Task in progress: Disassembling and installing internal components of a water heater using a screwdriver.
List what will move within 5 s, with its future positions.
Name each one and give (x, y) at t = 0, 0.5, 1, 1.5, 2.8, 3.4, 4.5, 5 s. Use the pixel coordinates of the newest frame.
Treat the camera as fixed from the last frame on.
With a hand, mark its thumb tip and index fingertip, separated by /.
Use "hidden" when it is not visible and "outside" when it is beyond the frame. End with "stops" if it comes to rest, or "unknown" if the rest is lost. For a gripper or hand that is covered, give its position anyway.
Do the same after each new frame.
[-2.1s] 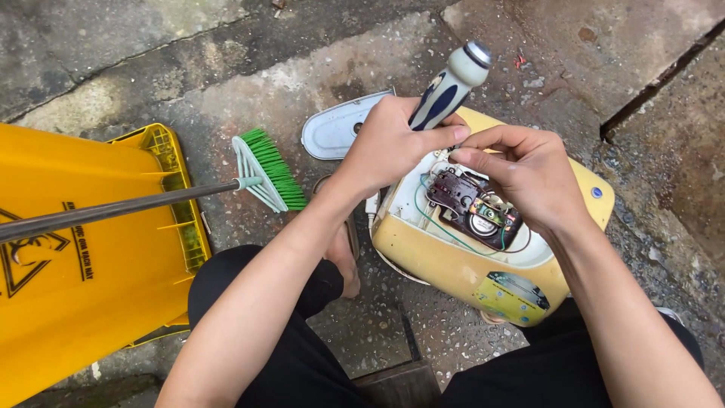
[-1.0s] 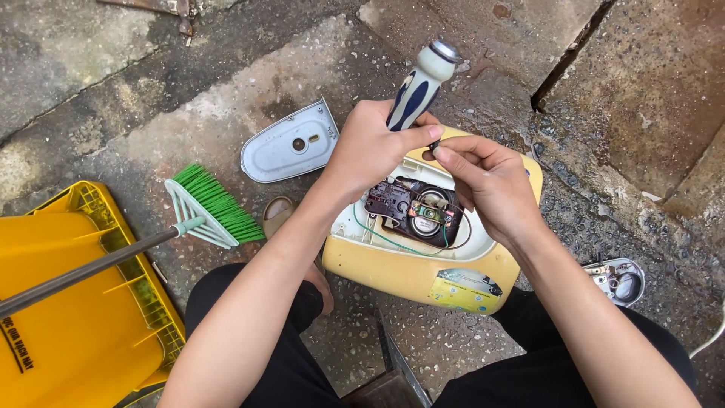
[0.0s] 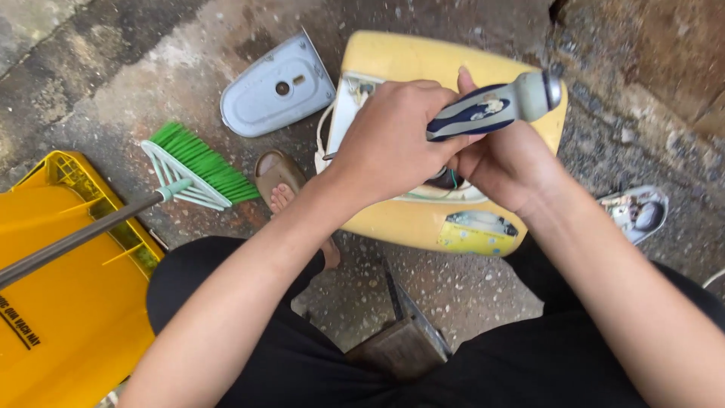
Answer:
grey and blue screwdriver: (481, 111) (447, 253) (412, 228) (418, 233) outside outside outside (215, 26)
left hand: (476, 129)/(462, 127) (470, 290)/(474, 277) (435, 264)/(424, 231) (444, 264)/(439, 248) outside outside outside (322, 43)/(329, 46)
right hand: (475, 74)/(448, 99) (547, 146)/(543, 157) (483, 192)/(506, 171) (508, 174)/(532, 155) (239, 35)/(247, 55) (297, 13)/(304, 25) (427, 64)/(418, 43) (416, 119)/(412, 100)

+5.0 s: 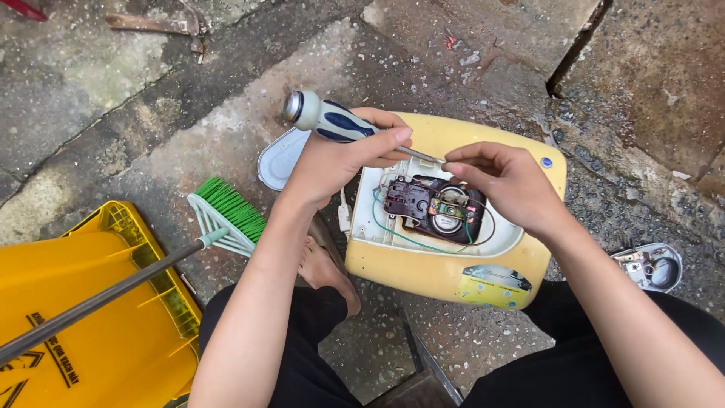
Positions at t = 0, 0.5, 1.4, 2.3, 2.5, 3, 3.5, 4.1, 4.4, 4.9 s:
grey and blue screwdriver: (338, 122) (313, 113) (328, 120) (382, 159) (394, 170) (405, 170) (412, 171) (417, 166) (401, 170) (415, 158)
left hand: (408, 136)/(403, 131) (379, 111)/(376, 107) (383, 133)/(380, 130) (399, 173)/(405, 173) (409, 197)/(407, 181) (396, 196)/(416, 166) (398, 194)/(413, 169) (395, 185)/(417, 159) (411, 195)/(410, 159) (418, 187)/(397, 156)
right hand: (455, 175)/(450, 160) (425, 223)/(424, 175) (421, 214)/(420, 177) (440, 163)/(420, 134) (414, 185)/(408, 156) (394, 194)/(406, 161) (407, 195)/(414, 165) (399, 182)/(414, 155) (404, 194)/(385, 158) (405, 182)/(397, 148)

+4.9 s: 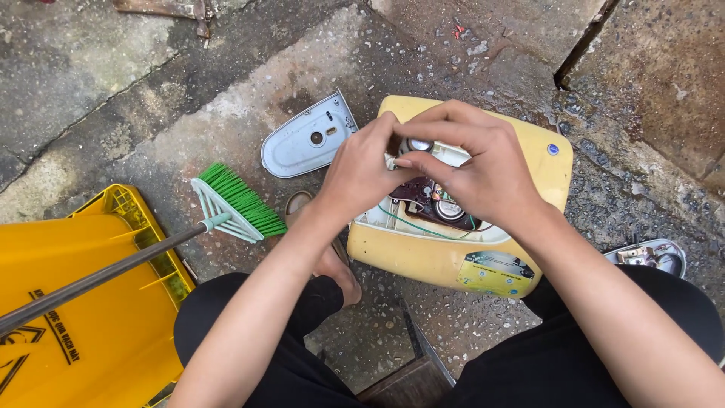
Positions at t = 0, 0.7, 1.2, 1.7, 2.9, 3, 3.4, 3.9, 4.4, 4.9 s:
grey and blue screwdriver: (418, 143) (423, 143) (407, 144) (420, 144) (399, 136) (400, 138) (406, 142) stops
left hand: (420, 173)/(400, 142) (422, 173)/(413, 137) (410, 180)/(418, 136) (410, 171)/(415, 140) (429, 155)/(392, 138) (427, 156)/(391, 140) (426, 158)/(395, 143) (423, 170)/(400, 145) (423, 164)/(403, 142) (422, 170)/(413, 154)
right hand: (407, 166)/(400, 130) (409, 168)/(400, 132) (408, 169)/(397, 151) (408, 170)/(405, 132) (441, 136)/(434, 127) (425, 167)/(422, 152) (414, 169)/(414, 156) (430, 169)/(417, 167) (429, 170)/(422, 169) (421, 168)/(418, 163)

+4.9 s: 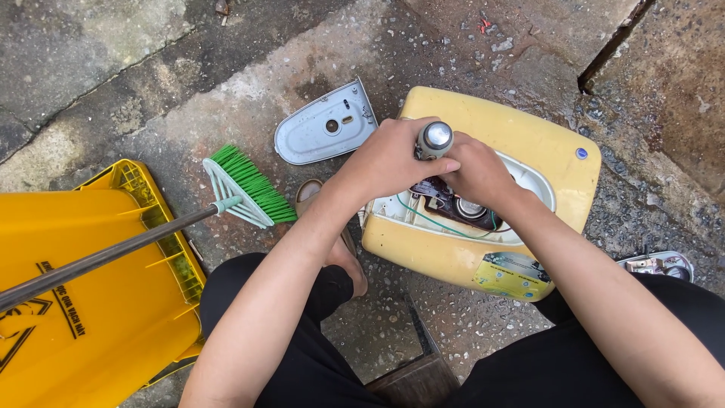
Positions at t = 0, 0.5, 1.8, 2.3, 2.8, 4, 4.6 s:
grey and blue screwdriver: (434, 141) (437, 140) (442, 142) (431, 133) (413, 107) (377, 117) (409, 137)
left hand: (450, 168)/(440, 152) (448, 167)/(447, 150) (459, 161)/(432, 146) (454, 150)/(424, 139) (455, 133)/(421, 120) (411, 139)/(389, 142) (432, 157)/(402, 166)
right hand: (440, 166)/(437, 160) (452, 167)/(438, 161) (449, 168)/(435, 160) (430, 166)/(426, 163) (427, 161)/(422, 151) (491, 142)/(465, 139) (484, 113)/(470, 131)

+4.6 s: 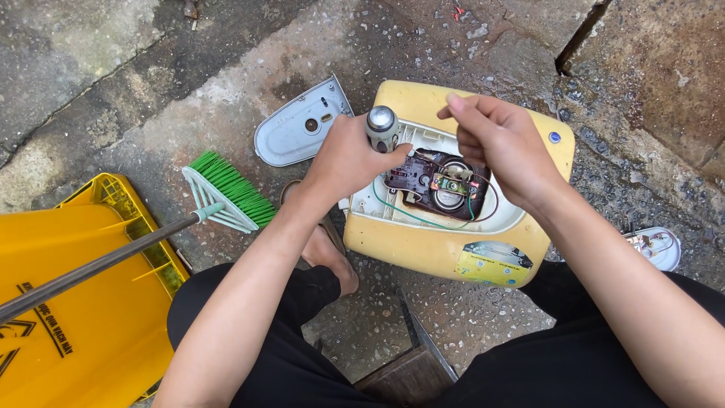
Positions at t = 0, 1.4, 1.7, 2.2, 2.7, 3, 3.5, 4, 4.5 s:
grey and blue screwdriver: (382, 128) (409, 155) (407, 162) (405, 143) (397, 141) (415, 139) (395, 136) (397, 141) (401, 139)
left hand: (407, 146)/(377, 158) (401, 180)/(416, 152) (395, 184)/(416, 151) (412, 173)/(398, 136) (401, 168)/(397, 146) (398, 173)/(408, 134) (403, 166)/(382, 134) (396, 184)/(400, 129) (396, 162)/(407, 122)
right hand: (453, 98)/(442, 118) (401, 171)/(423, 160) (397, 176)/(424, 161) (405, 166)/(404, 141) (384, 164)/(402, 134) (416, 158)/(396, 125) (393, 152)/(419, 129) (393, 155)/(425, 144) (408, 159)/(421, 139)

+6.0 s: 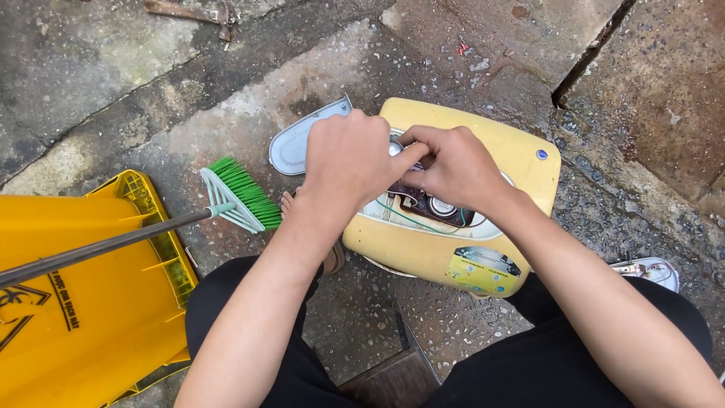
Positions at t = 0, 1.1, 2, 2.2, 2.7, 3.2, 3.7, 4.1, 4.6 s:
grey and blue screwdriver: (394, 148) (408, 181) (395, 157) (395, 162) (396, 160) (396, 155) (383, 157) (389, 157) (389, 158)
left hand: (421, 143)/(370, 152) (389, 192)/(416, 176) (415, 178)/(399, 152) (400, 178)/(419, 158) (399, 174)/(418, 152) (398, 179)/(411, 153) (404, 178)/(391, 154) (397, 179)/(404, 158) (396, 180)/(398, 159)
right hand: (400, 179)/(400, 149) (396, 203)/(398, 188) (394, 189)/(407, 175) (391, 192)/(418, 188) (386, 186)/(411, 184) (384, 189)/(407, 183) (386, 192)/(406, 186) (386, 185)/(413, 185) (395, 184)/(406, 176)

